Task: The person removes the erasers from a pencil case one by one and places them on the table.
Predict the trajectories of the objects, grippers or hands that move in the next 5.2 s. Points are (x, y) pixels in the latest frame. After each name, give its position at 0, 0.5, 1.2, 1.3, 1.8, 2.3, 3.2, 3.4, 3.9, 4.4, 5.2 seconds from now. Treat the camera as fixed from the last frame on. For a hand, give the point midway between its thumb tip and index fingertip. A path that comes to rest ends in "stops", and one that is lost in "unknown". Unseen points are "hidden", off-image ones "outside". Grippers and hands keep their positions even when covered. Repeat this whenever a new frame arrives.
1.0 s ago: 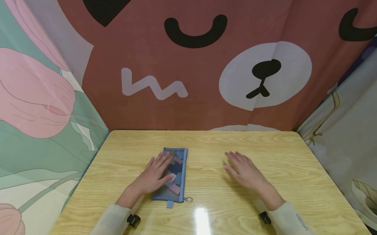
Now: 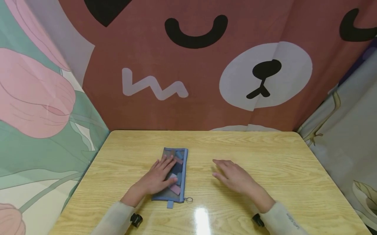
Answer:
right hand: (215, 167) (209, 172) (202, 178) (201, 179) (195, 185) (192, 192) (190, 200) (190, 202) (189, 203) (189, 200) (191, 195)

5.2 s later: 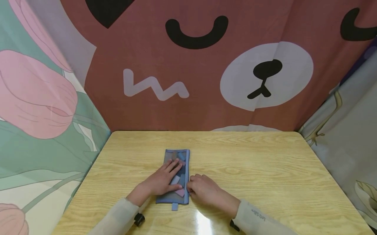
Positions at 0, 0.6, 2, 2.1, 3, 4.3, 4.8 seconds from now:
right hand: (193, 195) (195, 186) (198, 167) (198, 167) (199, 161) (198, 156) (198, 156)

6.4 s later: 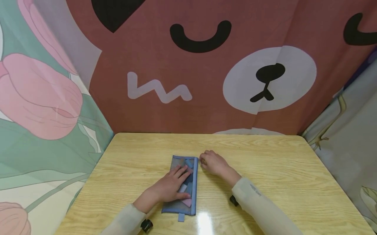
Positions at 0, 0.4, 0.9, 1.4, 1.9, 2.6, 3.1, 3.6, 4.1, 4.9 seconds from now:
right hand: (202, 165) (203, 167) (206, 175) (208, 184) (211, 188) (211, 189) (205, 188) (198, 195) (197, 195) (201, 196)

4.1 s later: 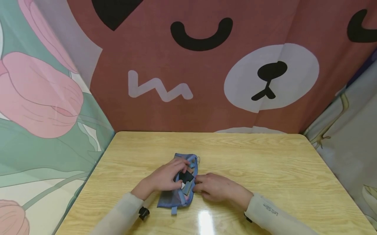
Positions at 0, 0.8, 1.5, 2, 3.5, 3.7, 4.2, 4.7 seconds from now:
left hand: (184, 178) (181, 180) (179, 181) (175, 177) (182, 180) stops
right hand: (198, 193) (202, 195) (202, 195) (203, 195) (201, 189) (197, 184) (196, 187) (195, 188)

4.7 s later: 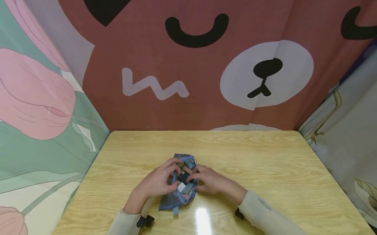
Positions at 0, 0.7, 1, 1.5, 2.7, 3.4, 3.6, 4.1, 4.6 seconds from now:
light blue eraser: (188, 188) (189, 188) (189, 188) (190, 188) (201, 180) (213, 175) (216, 174) (222, 173) (230, 170)
right hand: (192, 187) (192, 188) (193, 188) (195, 188) (207, 180) (219, 176) (222, 176) (229, 174) (236, 172)

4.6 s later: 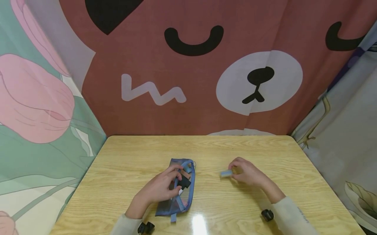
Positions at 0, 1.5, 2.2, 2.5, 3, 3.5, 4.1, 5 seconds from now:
light blue eraser: (226, 173) (238, 170) stops
right hand: (233, 175) (243, 172) (244, 172) (241, 171) (232, 169) (223, 172) (218, 177) (217, 178)

